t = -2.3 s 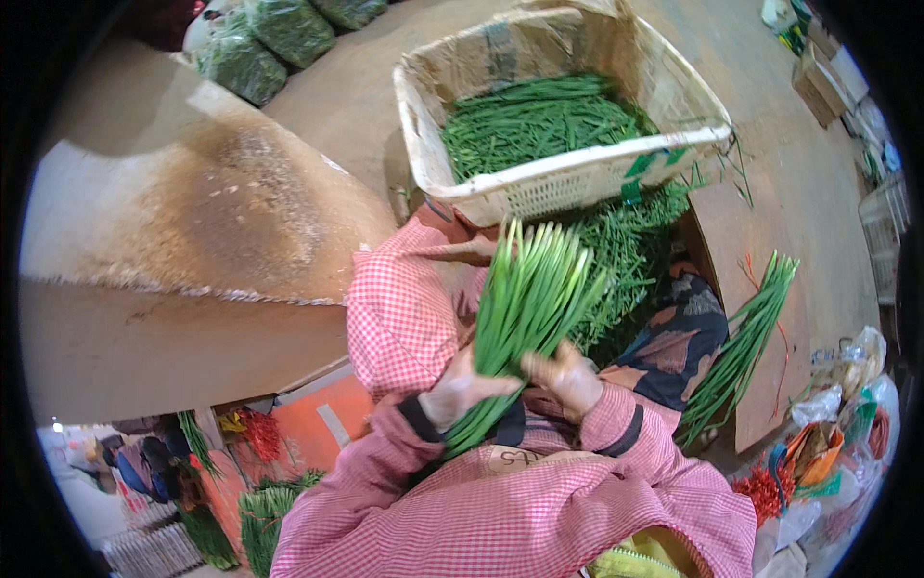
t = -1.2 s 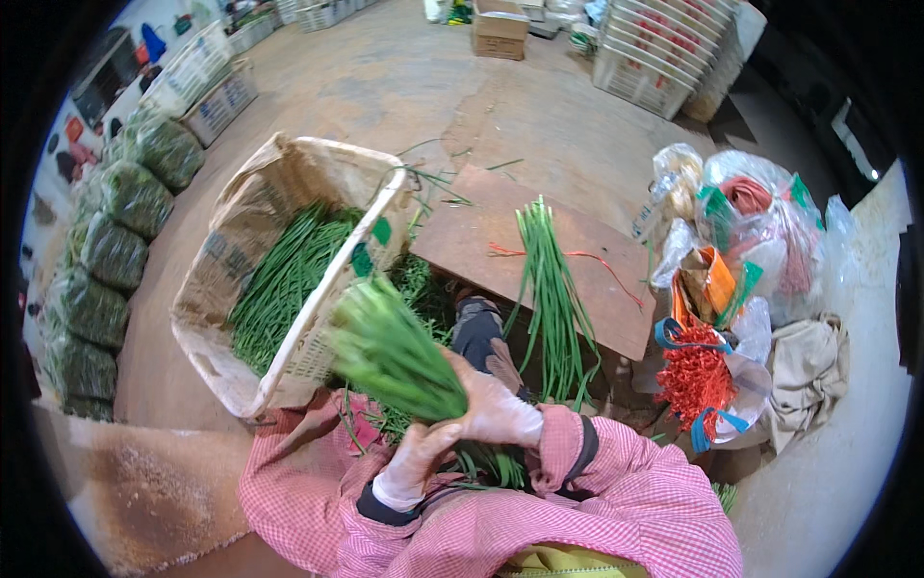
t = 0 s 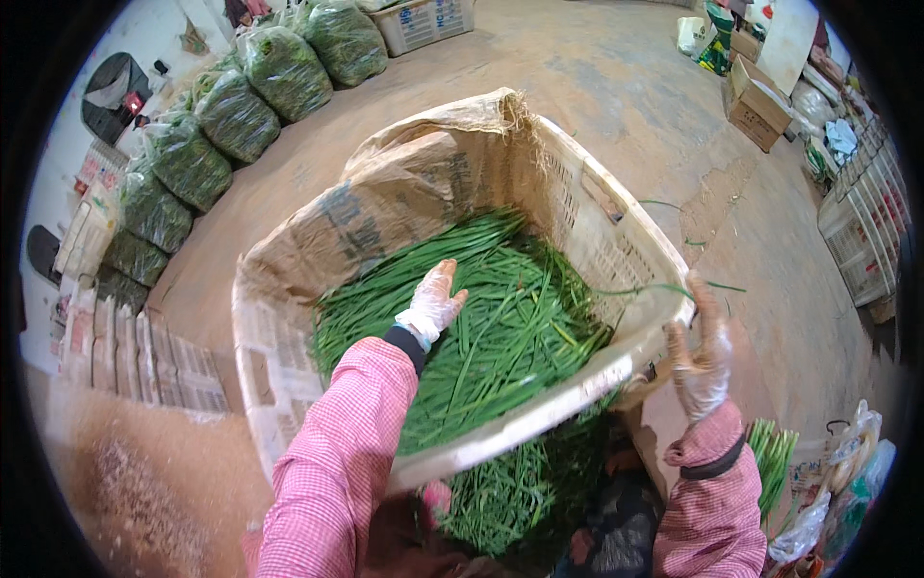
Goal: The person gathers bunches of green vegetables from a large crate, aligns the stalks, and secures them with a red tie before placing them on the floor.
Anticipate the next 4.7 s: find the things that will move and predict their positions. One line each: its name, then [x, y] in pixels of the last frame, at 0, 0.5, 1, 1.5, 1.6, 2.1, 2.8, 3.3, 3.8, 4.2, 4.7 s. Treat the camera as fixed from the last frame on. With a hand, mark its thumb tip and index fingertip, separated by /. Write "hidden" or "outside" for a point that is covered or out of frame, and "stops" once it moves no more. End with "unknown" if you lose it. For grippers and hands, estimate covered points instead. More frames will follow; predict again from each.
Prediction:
bunch of green chives: [426, 267] [452, 264] [455, 257] [389, 219] [342, 219] [155, 519] outside outside outside outside outside
left hand: [463, 295]/[449, 262] [464, 270]/[453, 249] [451, 280]/[447, 253] [420, 291]/[374, 215] [412, 302]/[360, 209] [174, 538]/[168, 496] outside outside outside outside outside
right hand: [679, 332]/[697, 290] [594, 274]/[593, 262] [490, 201]/[490, 207] [356, 172]/[364, 148] [241, 198]/[276, 114] outside/[137, 476] outside/[354, 562] [552, 571]/[537, 533] outside outside outside

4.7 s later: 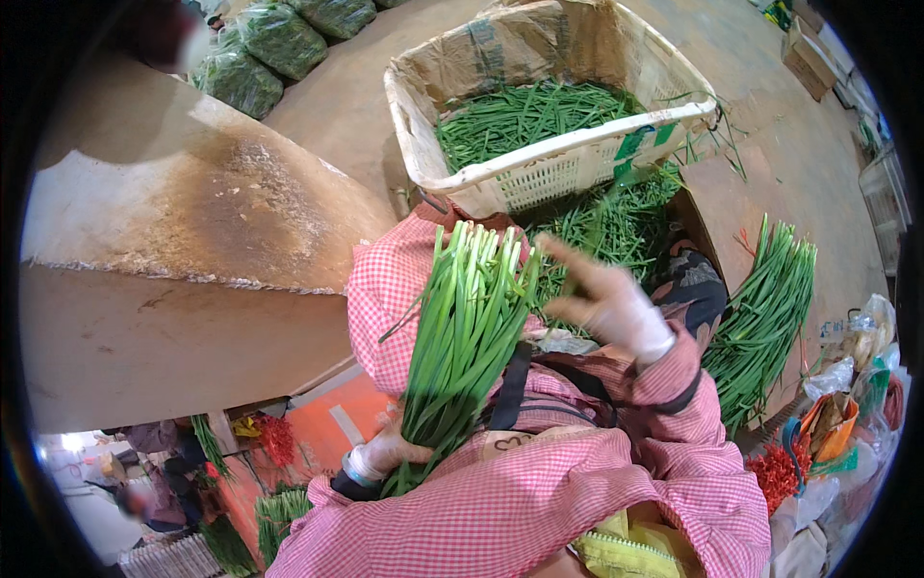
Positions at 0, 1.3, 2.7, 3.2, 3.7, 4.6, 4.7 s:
bunch of green chives: [462, 347] [446, 378] [452, 386] [455, 387] [462, 385] [467, 364] [461, 361]
left hand: [435, 459]/[448, 405] [390, 406]/[402, 373] [405, 415]/[401, 387] [407, 417]/[405, 389] [415, 418]/[416, 387] [438, 457]/[452, 410] [440, 459]/[454, 412]
right hand: [564, 280]/[558, 258] [505, 333]/[505, 295] [539, 290]/[531, 296] [571, 276]/[561, 272] [527, 354]/[518, 343] [509, 335]/[515, 324] [526, 340]/[523, 338]

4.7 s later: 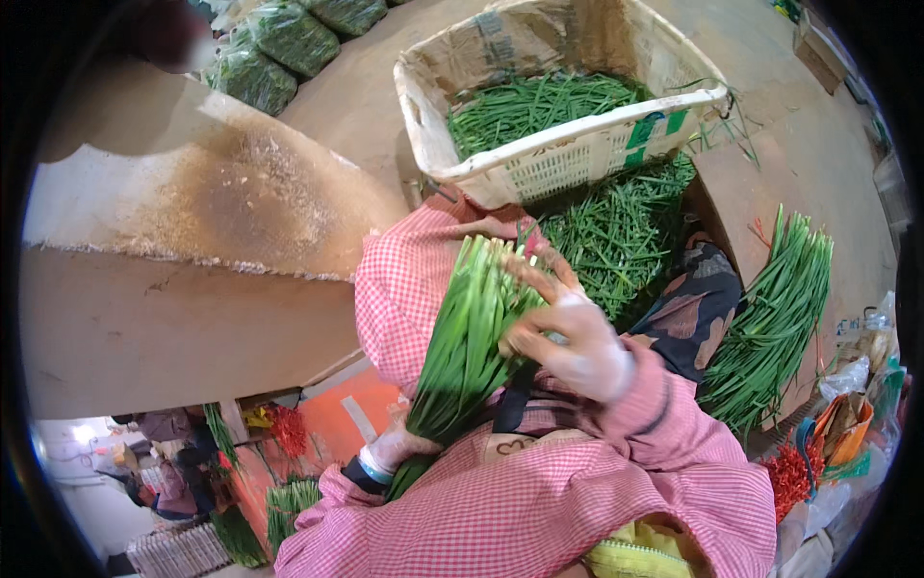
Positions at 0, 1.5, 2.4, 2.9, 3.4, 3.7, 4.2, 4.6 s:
bunch of green chives: [465, 350] [530, 341] [508, 334] [508, 340] [506, 338] [501, 338] [511, 328] [514, 328]
left hand: [442, 448]/[458, 401] [497, 383]/[524, 340] [510, 376]/[507, 336] [485, 377]/[505, 343] [497, 362]/[518, 310] [532, 320]/[548, 284] [517, 300]/[554, 286] [517, 280]/[550, 284]
right hand: [525, 325]/[522, 323] [606, 228]/[587, 230] [551, 242]/[552, 237] [598, 179]/[594, 171] [531, 273]/[509, 240] [528, 263]/[540, 220] [610, 190]/[599, 189] [552, 299]/[562, 283]

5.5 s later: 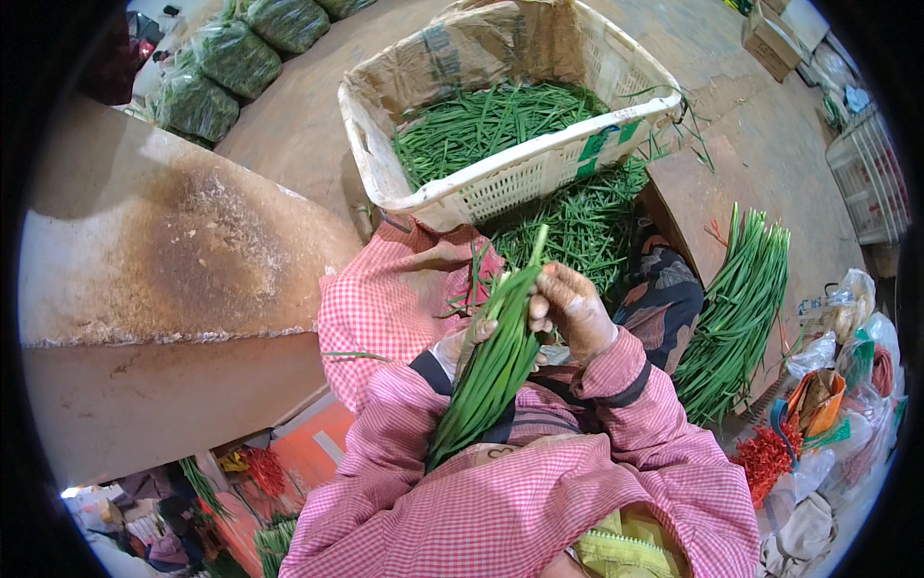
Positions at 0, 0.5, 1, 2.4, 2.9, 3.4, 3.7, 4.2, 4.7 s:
bunch of green chives: [494, 361] [500, 355] [485, 370] [491, 371] [480, 270] [327, 236] [451, 298] [450, 278] [426, 236]
left hand: [492, 319]/[529, 318] [510, 357]/[535, 322] [501, 359]/[524, 329] [515, 360]/[533, 322] [466, 192]/[454, 154] [283, 268]/[320, 207] [402, 282]/[439, 230] [390, 268]/[420, 222] [390, 249]/[411, 206]
right hand: [536, 280]/[533, 291] [641, 223]/[617, 224] [483, 285]/[479, 255] [554, 341]/[565, 310] [474, 294]/[498, 185] [337, 256]/[314, 163] [464, 250]/[454, 229] [375, 207]/[379, 186] [474, 321]/[470, 202]

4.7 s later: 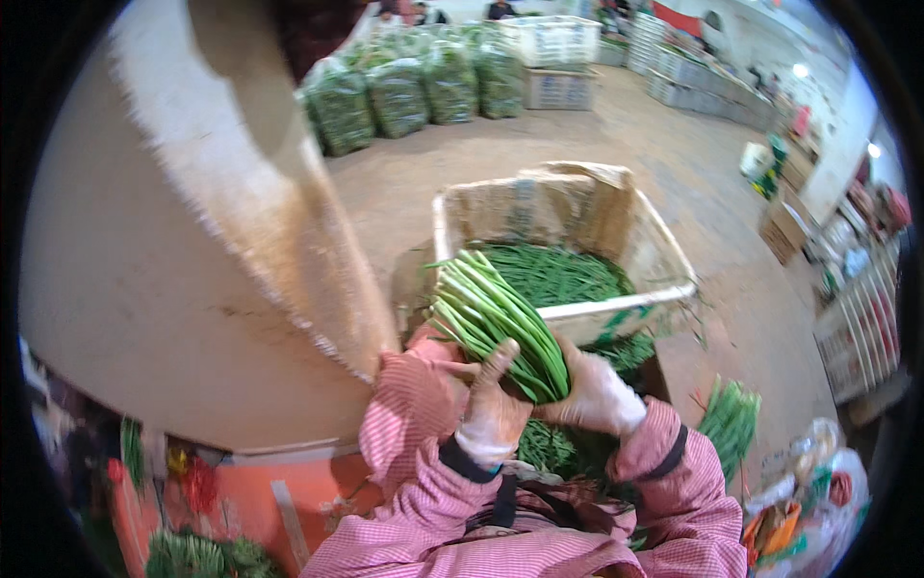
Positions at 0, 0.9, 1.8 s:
bunch of green chives: [523, 347] [629, 451] [621, 456]
left hand: [509, 345]/[521, 323] [608, 394]/[606, 383] [607, 388]/[612, 380]
right hand: [533, 416]/[549, 334] [633, 480]/[605, 456] [619, 476]/[599, 458]

